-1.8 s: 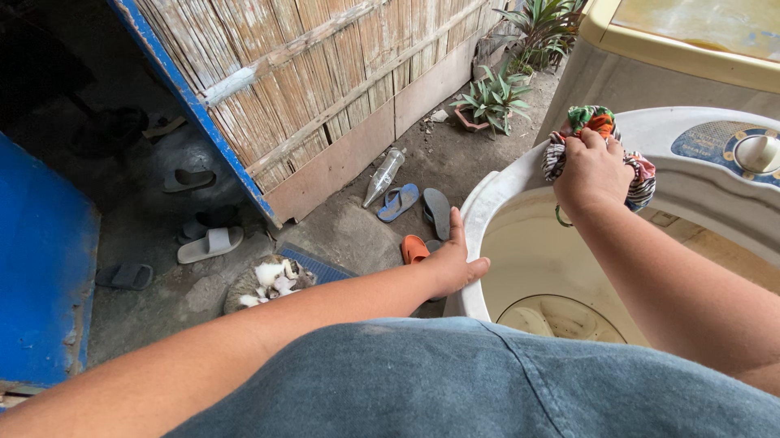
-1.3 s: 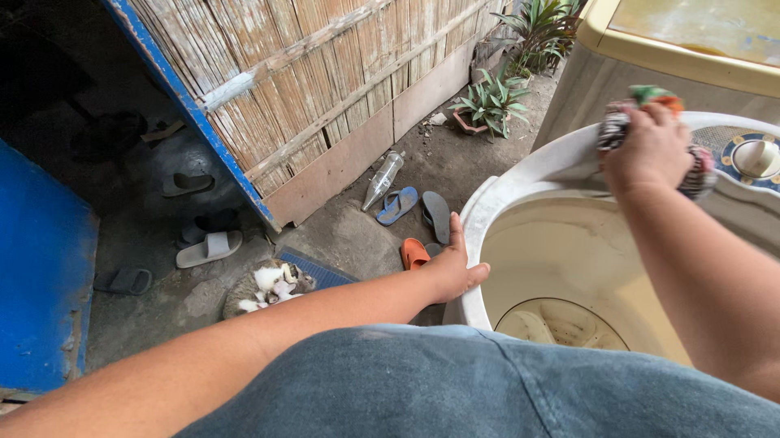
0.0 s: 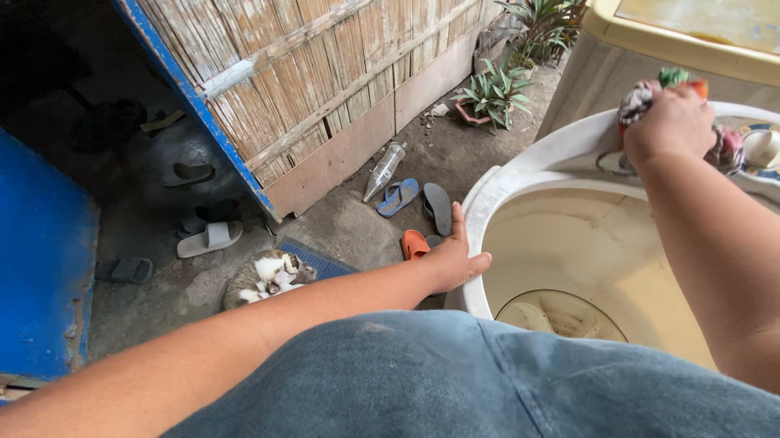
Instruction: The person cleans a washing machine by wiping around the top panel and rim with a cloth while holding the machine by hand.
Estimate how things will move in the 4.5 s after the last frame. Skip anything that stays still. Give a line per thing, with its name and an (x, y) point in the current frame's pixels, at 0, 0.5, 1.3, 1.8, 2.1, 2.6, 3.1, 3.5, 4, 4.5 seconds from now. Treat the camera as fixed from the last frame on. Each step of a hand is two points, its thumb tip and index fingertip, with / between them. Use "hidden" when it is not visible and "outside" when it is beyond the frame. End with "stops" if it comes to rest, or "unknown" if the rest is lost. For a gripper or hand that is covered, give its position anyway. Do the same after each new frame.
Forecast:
multicolored patterned cloth: (678, 118) (569, 157) (587, 141) (555, 156) (690, 133) (611, 132) (570, 152) (689, 133) (654, 129) (677, 141)
left hand: (487, 260)/(449, 205) (487, 262)/(450, 207) (489, 261)/(451, 206) (485, 259)/(449, 205) (487, 260)/(450, 205) (486, 259)/(448, 205) (486, 259)/(449, 204) (488, 258)/(451, 204) (486, 254)/(470, 190) (492, 252)/(493, 199)
right hand: (624, 130)/(636, 106) (549, 170)/(551, 144) (570, 158)/(571, 136) (543, 186)/(530, 152) (639, 149)/(655, 110) (581, 151)/(586, 122) (556, 171)/(545, 140) (639, 143)/(654, 107) (639, 170)/(636, 122) (652, 169)/(647, 134)

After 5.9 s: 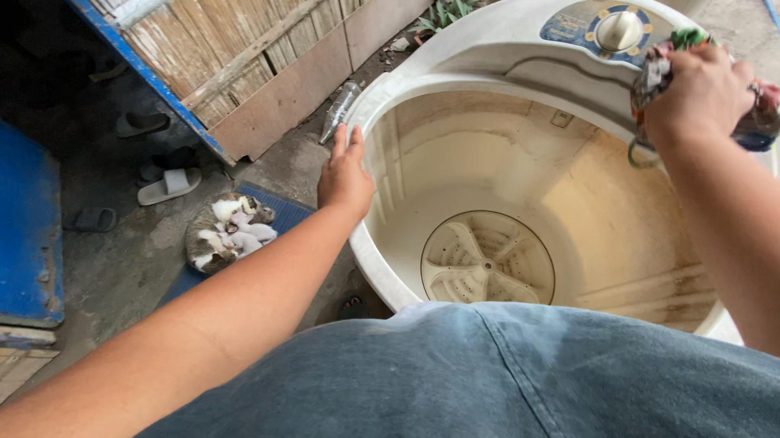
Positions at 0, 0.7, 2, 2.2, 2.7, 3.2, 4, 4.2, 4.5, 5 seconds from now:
multicolored patterned cloth: (697, 88) (688, 55) (681, 75) (677, 45) (683, 73) (695, 113) (720, 100) (732, 91) (657, 97) (504, 43)
left hand: (359, 175)/(356, 127) (362, 172)/(360, 126) (363, 174)/(361, 129) (362, 175)/(360, 129) (361, 174)/(360, 129) (361, 174)/(360, 130) (368, 170)/(361, 126) (381, 139)/(368, 84) (390, 114)/(382, 70) (385, 96)/(385, 82)
right hand: (649, 107)/(664, 64) (646, 81)/(659, 40) (652, 100)/(664, 65) (646, 63)/(662, 24) (642, 102)/(660, 58) (663, 133)/(680, 108) (698, 106)/(714, 79) (703, 103)/(719, 71) (631, 99)/(632, 70) (482, 76)/(479, 36)

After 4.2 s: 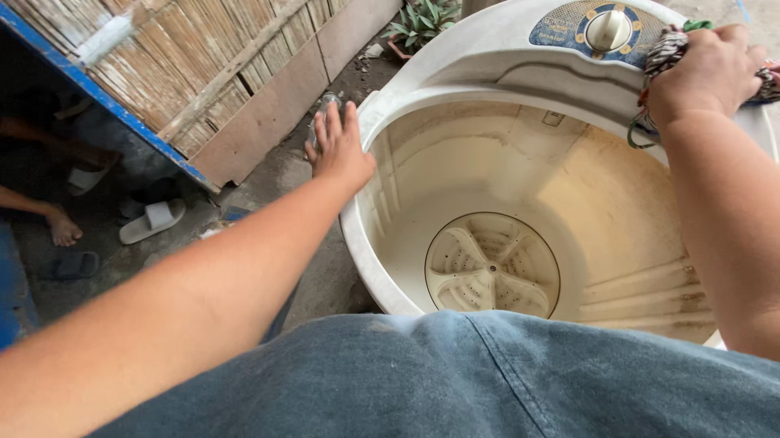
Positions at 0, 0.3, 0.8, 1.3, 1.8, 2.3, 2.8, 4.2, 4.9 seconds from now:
multicolored patterned cloth: (697, 69) (630, 84) (474, 48) (559, 39) (507, 27) (431, 80) (541, 29) (511, 46) (480, 41)
left hand: (364, 157)/(343, 104) (369, 131)/(355, 87) (361, 113)/(359, 98) stops
right hand: (672, 84)/(682, 52) (605, 88)/(601, 60) (456, 82)/(447, 44) (533, 51)/(543, 11) (490, 57)/(475, 26) (417, 94)/(411, 69) (515, 45)/(518, 11) (484, 69)/(490, 30) (461, 64)/(463, 35)

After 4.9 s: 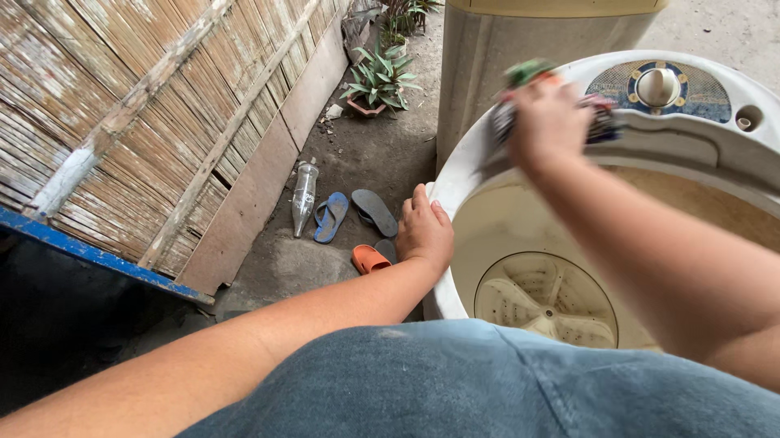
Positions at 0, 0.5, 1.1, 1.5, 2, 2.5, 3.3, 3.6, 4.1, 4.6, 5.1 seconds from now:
multicolored patterned cloth: (548, 106) (641, 89) (639, 87) (542, 123) (517, 138) (583, 101) (542, 117) (605, 87) (531, 125) (547, 114) (624, 89)
right hand: (530, 130)/(524, 101) (601, 104)/(599, 66) (604, 106)/(594, 67) (534, 144)/(509, 116) (506, 154)/(489, 129) (563, 123)/(550, 96) (530, 133)/(511, 109) (583, 105)/(561, 76) (518, 144)/(496, 116) (532, 133)/(522, 103) (594, 107)/(589, 69)

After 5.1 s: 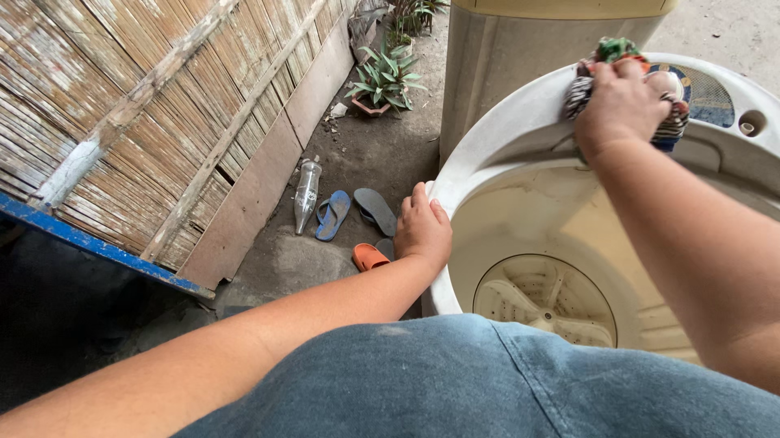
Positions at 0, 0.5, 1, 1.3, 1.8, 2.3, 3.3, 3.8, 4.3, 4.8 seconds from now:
multicolored patterned cloth: (626, 92) (763, 137) outside outside (741, 191) (677, 178) (668, 184) (705, 183) (584, 168) (687, 191)
right hand: (596, 110)/(592, 73) (724, 146)/(743, 117) (769, 165)/(769, 115) (772, 201)/outside (697, 201)/(727, 168) (646, 204)/(649, 176) (639, 194)/(643, 172) (670, 196)/(673, 176) (569, 180)/(562, 164) (660, 192)/(661, 167)

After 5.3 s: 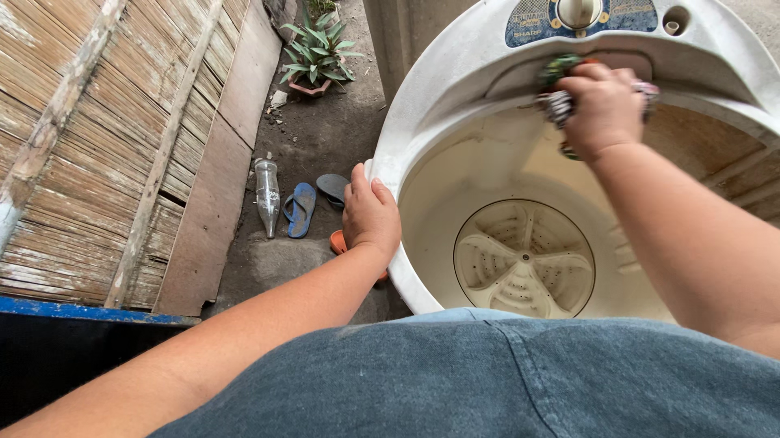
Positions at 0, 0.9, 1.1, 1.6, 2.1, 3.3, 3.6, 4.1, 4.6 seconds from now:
multicolored patterned cloth: (587, 95) (516, 109) (464, 133) (465, 134) (457, 139) (475, 122) (637, 96) (507, 108) (580, 111)
right hand: (570, 116)/(558, 89) (487, 136)/(476, 107) (455, 152)/(441, 126) (460, 160)/(436, 129) (449, 156)/(428, 135) (481, 152)/(456, 118) (601, 127)/(601, 83) (505, 135)/(481, 103) (567, 132)/(566, 88)

